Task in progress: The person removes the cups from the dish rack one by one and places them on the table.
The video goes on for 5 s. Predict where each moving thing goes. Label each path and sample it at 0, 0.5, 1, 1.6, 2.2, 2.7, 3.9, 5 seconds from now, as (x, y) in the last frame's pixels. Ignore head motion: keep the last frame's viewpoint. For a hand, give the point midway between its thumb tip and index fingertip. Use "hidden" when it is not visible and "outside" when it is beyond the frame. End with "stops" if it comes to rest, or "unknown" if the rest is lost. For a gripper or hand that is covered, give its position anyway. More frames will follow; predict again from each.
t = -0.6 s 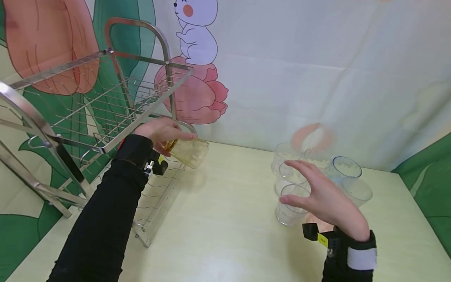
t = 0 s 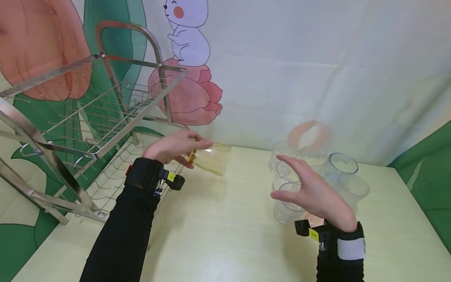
yellow transparent cup: (211, 158) (223, 164) (234, 170) (241, 173) (243, 176) (245, 176) (283, 175) (367, 191)
left hand: (206, 144) (217, 149) (225, 155) (231, 159) (230, 163) (232, 164) (227, 164) (226, 167)
right hand: (263, 170) (256, 169) (249, 168) (248, 167) (245, 168) (244, 169) (279, 170) (350, 178)

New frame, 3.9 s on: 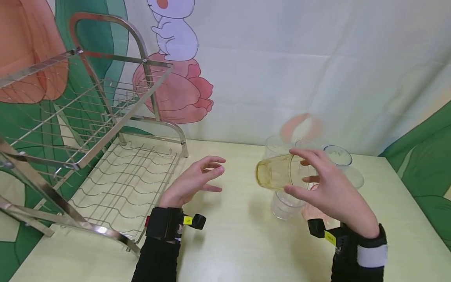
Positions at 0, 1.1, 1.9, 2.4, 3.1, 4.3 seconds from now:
yellow transparent cup: (279, 172) (363, 184) (366, 199) (356, 208) (351, 210) (354, 208)
left hand: (221, 163) (220, 166) (222, 172) (224, 175) (224, 176) (234, 179)
right hand: (275, 167) (346, 172) (346, 186) (337, 194) (328, 195) (330, 186)

